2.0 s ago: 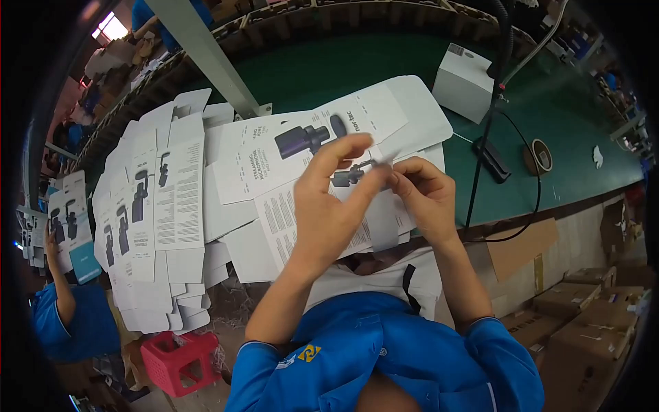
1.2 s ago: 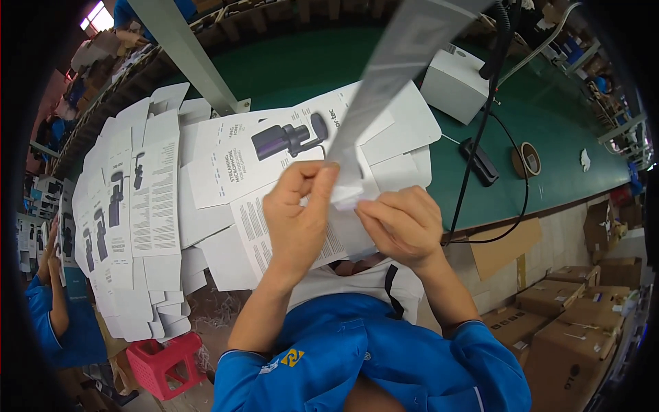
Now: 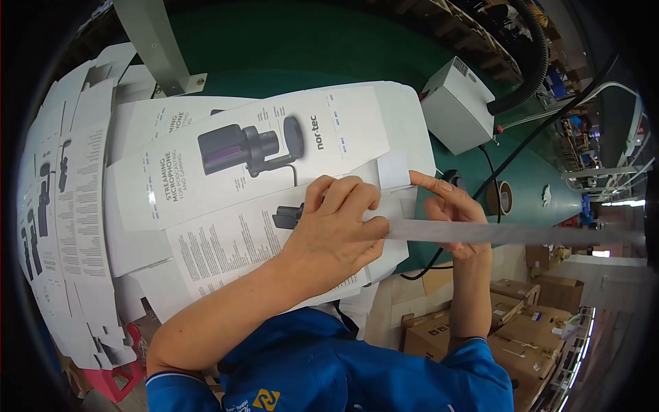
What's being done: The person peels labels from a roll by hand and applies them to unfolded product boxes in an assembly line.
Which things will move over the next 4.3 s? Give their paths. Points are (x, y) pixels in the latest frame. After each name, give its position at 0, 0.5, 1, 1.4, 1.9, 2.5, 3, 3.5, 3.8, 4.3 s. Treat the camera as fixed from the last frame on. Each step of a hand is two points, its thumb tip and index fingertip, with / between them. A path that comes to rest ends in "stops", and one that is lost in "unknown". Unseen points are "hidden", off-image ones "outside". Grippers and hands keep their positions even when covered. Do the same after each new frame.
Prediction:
long translucent label backing strip: (468, 232) (467, 228) (463, 210) (466, 212) (476, 226) (461, 386) outside (369, 181) (462, 208) (437, 165)
flat white microphone box: (252, 196) (252, 196) (252, 196) (252, 196) (254, 182) (231, 122) (69, 184) (60, 186) stops
left hand: (372, 241)/(368, 237) (371, 236)/(366, 228) (372, 228)/(365, 220) (370, 226)/(372, 216) (390, 250)/(385, 242) (332, 394)/(330, 386) (274, 402)/(279, 389) (263, 271)/(253, 279) (369, 269)/(356, 239) (387, 229)/(372, 221)
right hand: (443, 182)/(410, 175) (424, 182)/(413, 169) (382, 216)/(388, 172) (391, 232)/(395, 197) (358, 122)/(378, 114) unknown

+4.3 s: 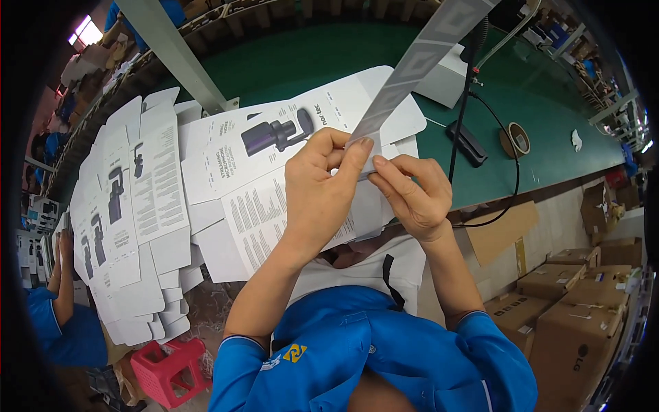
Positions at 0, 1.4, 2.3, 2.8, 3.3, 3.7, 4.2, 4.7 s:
long translucent label backing strip: (391, 95) (442, 164) (461, 184) (458, 173) (455, 161) (469, 162) (410, 287) (418, 256)
flat white microphone box: (288, 167) (288, 167) (288, 167) (288, 167) (288, 167) (291, 170) (308, 120) (125, 182)
small square white label: (369, 160) (392, 140) (378, 141) (380, 138) (380, 138) hidden hidden hidden
left hand: (366, 144)/(361, 148) (378, 197)/(372, 194) (382, 206)/(375, 196) (378, 197)/(372, 183) (381, 199)/(374, 179) (384, 199)/(376, 189) (371, 301)/(357, 285) (319, 329)/(308, 317)
right hand: (376, 177)/(379, 162) (435, 147)/(408, 140) (386, 171)/(385, 137) (392, 194)/(390, 153) (389, 171)/(373, 140) (364, 102)/(373, 95) (456, 5)/(449, 1) unknown

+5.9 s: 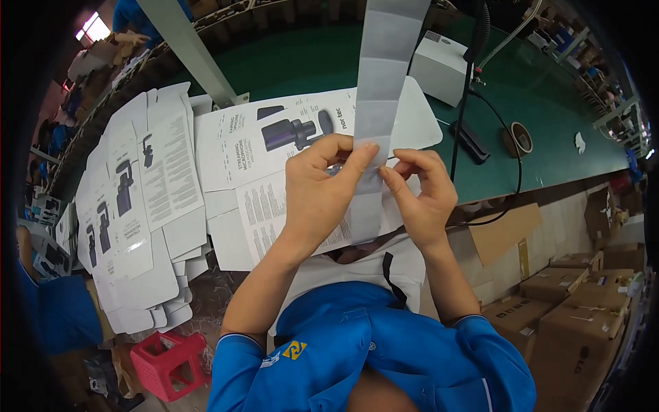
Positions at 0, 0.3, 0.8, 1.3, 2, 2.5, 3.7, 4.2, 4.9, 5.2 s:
long translucent label backing strip: (377, 108) (378, 94) (338, 76) (476, 173) (473, 177) (461, 157) (488, 184) (478, 266) (372, 254) (407, 163)
flat white microphone box: (304, 173) (304, 173) (304, 173) (304, 173) (304, 173) (304, 173) (301, 171) (279, 106) (157, 178) (157, 178)
small square white label: hidden (367, 168) (403, 164) (400, 144) (397, 145) (398, 147) hidden hidden hidden hidden
left hand: (373, 154)/(367, 149) (365, 146)/(362, 154) (322, 125)/(323, 125) (394, 198)/(394, 192) (391, 198)/(390, 188) (387, 191)/(385, 181) (393, 208)/(392, 198) (369, 298)/(365, 285) (288, 261)/(289, 242) (331, 182)/(329, 194)
right hand: (385, 171)/(395, 156) (379, 177)/(381, 159) (419, 173)/(422, 163) (439, 152)/(416, 150) (437, 149)/(417, 151) (425, 168)/(421, 140) (371, 113)/(379, 109) outside (193, 124)/(195, 104) (371, 173)/(356, 155)

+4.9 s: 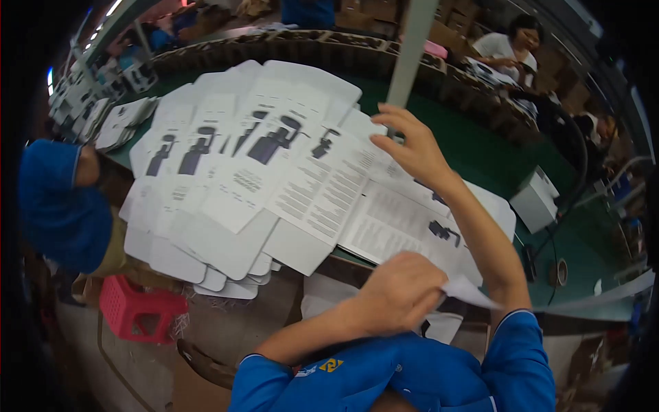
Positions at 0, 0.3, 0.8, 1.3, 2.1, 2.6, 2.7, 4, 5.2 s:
long translucent label backing strip: (499, 305) (508, 260) (526, 235) (522, 235) (518, 284) (520, 285) (521, 286) (525, 279) (493, 299)
flat white microphone box: (417, 206) (417, 206) (417, 206) (417, 206) (417, 206) (417, 206) (417, 206) (423, 208) (354, 142)
small square white label: hidden hidden hidden (488, 261) (480, 249) (479, 249) (481, 249) hidden hidden
left hand: (429, 293)/(441, 280) (464, 251)/(454, 258) (500, 258)/(495, 253) (492, 252)/(485, 251) (469, 281)/(470, 277) (467, 278)/(472, 267) (466, 277)/(470, 266) (470, 277)/(472, 271) (403, 305)/(399, 297)
right hand: (376, 139)/(379, 123) (482, 256)/(473, 238) (494, 274)/(502, 267) (482, 274)/(491, 268) (498, 267)/(486, 257) (499, 267)/(482, 260) (502, 268)/(484, 258) (488, 224)/(489, 220) unknown

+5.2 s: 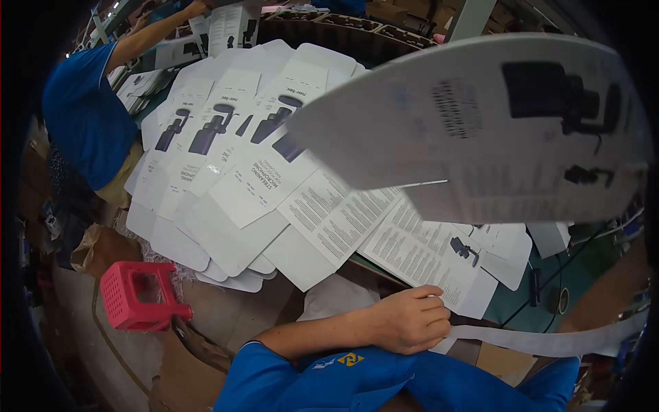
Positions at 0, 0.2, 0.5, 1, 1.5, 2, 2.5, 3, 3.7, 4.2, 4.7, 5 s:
long translucent label backing strip: (525, 342) (510, 319) (502, 309) (531, 337) (518, 276) (536, 322) (553, 268) (537, 241) (535, 331) (538, 324) (532, 323) (533, 325)
flat white microphone box: (418, 151) (404, 135) (318, 145) (309, 158) (300, 127) stops
small square white label: hidden hidden hidden hidden hidden hidden (516, 298) (527, 289) (511, 282) stops
left hand: (437, 336)/(435, 327) (433, 332)/(432, 324) (429, 325)/(426, 320) (442, 335)/(444, 329) (458, 284)/(455, 282) (514, 289)/(515, 283) (527, 291)/(522, 287) (507, 270)/(504, 264) (494, 314)/(495, 310) (492, 305)/(498, 296) (488, 306)/(496, 295) (486, 310)/(495, 298)

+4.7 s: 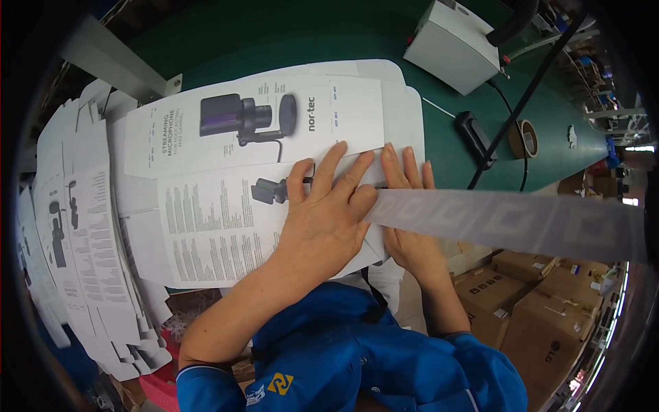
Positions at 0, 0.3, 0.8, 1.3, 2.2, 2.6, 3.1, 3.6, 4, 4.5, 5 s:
long translucent label backing strip: (458, 214) (462, 214) (485, 201) (454, 384) (419, 373) (275, 221) (448, 156) (439, 135) (350, 99) (446, 206) (466, 227)
flat white microphone box: (245, 167) (245, 167) (238, 157) (298, 74) (75, 219) stops
small square white label: hidden hidden hidden hidden hidden hidden hidden (385, 194) (396, 164) (375, 167) (375, 164)
left hand: (363, 220)/(364, 200) (364, 227)/(367, 204) (375, 225)/(374, 216) (372, 338)/(360, 340) (290, 367)/(280, 366) (268, 243)/(282, 238) (398, 213)/(390, 196) (387, 192)/(381, 186) (313, 189)/(309, 182) (368, 229)/(360, 225) (368, 232)/(362, 220)
right hand: (384, 198)/(385, 157) (379, 232)/(384, 189) (378, 123)/(390, 104) (551, 57)/(543, 52) unknown

